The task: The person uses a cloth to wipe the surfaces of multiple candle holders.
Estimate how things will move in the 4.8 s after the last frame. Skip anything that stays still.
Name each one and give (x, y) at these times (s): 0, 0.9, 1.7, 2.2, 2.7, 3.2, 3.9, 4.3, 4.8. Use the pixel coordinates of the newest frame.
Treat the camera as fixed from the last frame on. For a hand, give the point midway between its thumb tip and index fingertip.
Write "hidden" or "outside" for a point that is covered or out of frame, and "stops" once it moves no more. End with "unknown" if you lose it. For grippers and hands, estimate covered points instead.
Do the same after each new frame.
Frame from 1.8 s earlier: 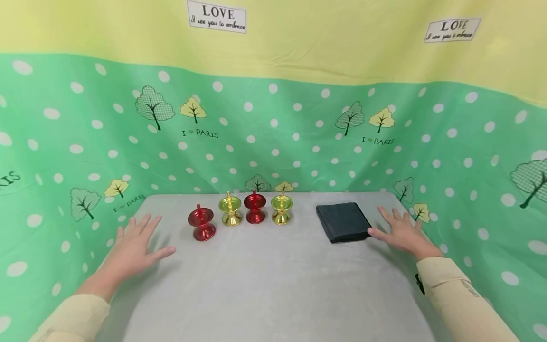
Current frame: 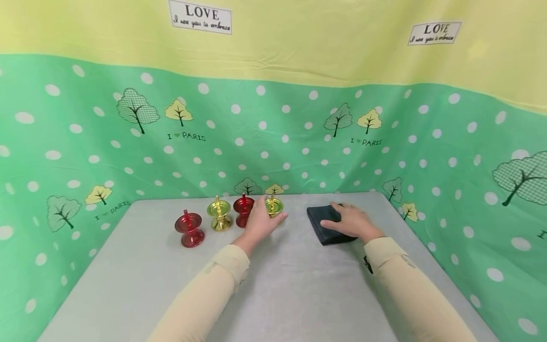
gold candle holder: (273, 209) (273, 208) (279, 213) (265, 214) (248, 225) (242, 230) (236, 235) (238, 237) (241, 238)
dark gray cloth: (329, 223) (330, 222) (328, 220) (336, 204) (293, 228) (277, 218) (260, 235) (267, 230) (272, 229)
left hand: (273, 205) (271, 205) (277, 204) (264, 202) (251, 218) (252, 230) (247, 235) (252, 236) (253, 238)
right hand: (326, 214) (316, 213) (325, 204) (346, 186) (292, 212) (269, 226) (249, 237) (249, 242) (252, 240)

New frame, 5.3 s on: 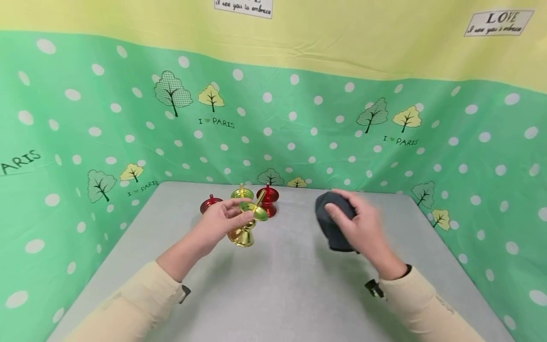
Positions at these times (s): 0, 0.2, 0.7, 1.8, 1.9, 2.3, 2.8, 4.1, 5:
gold candle holder: (248, 223) (261, 226) (265, 233) (272, 234) (270, 233) (269, 230) (270, 231) (273, 239) (273, 240)
dark gray cloth: (335, 221) (304, 229) (296, 233) (302, 227) (301, 228) (294, 228) (295, 233) stops
left hand: (252, 212) (262, 212) (271, 221) (275, 222) (274, 221) (271, 219) (273, 221) (277, 229) (273, 218)
right hand: (324, 202) (295, 219) (274, 237) (282, 232) (281, 234) (281, 235) (279, 238) (287, 243) (285, 241)

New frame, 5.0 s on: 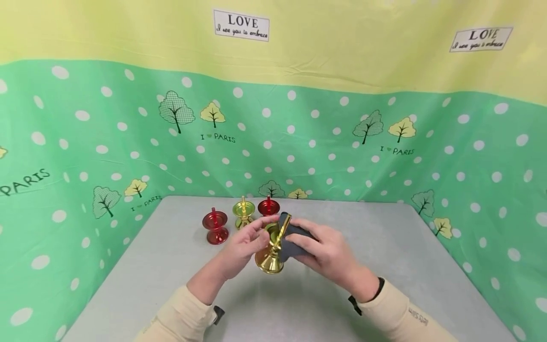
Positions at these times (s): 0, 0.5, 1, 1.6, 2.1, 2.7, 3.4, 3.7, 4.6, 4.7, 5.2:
gold candle holder: (273, 248) (271, 245) (272, 246) (271, 245) (277, 236) (268, 251) (276, 229) stops
left hand: (274, 227) (273, 232) (274, 235) (276, 232) (277, 225) (272, 236) (271, 218) (272, 218) (274, 214) stops
right hand: (285, 249) (280, 250) (285, 245) (281, 248) (288, 237) (283, 251) (283, 236) (285, 234) (284, 232) (283, 233) (286, 229)

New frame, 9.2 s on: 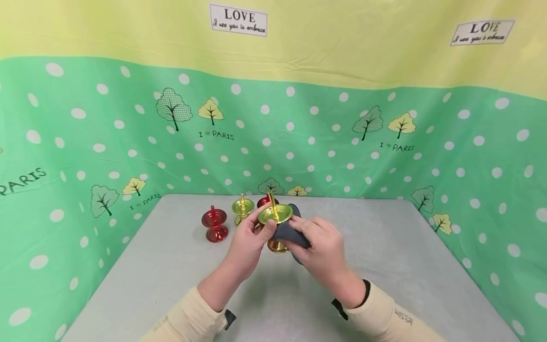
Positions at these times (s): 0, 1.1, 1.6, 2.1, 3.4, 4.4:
dark gray cloth: (295, 233) (305, 246) (294, 242) (307, 248) (293, 245) (294, 243)
right hand: (283, 232) (285, 234) (284, 244) (289, 243) (281, 252) (280, 251)

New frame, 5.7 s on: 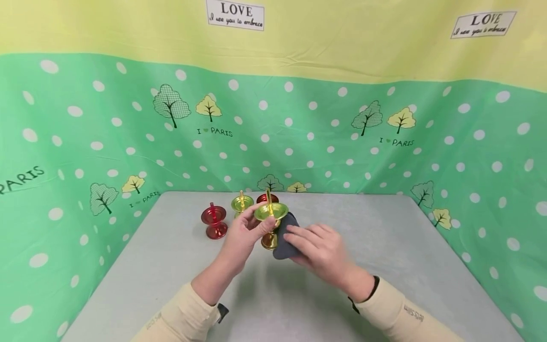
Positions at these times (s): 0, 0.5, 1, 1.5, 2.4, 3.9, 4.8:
gold candle holder: (271, 223) (269, 224) (267, 226) (268, 231) (304, 215) (311, 211) (311, 211)
dark gray cloth: (291, 237) (289, 244) (286, 244) (300, 252) (368, 230) (351, 234) (345, 244)
left hand: (270, 213) (272, 216) (267, 216) (269, 219) (305, 211) (264, 204) (268, 201)
right hand: (280, 247) (275, 252) (273, 252) (282, 252) (374, 211) (356, 216) (346, 224)

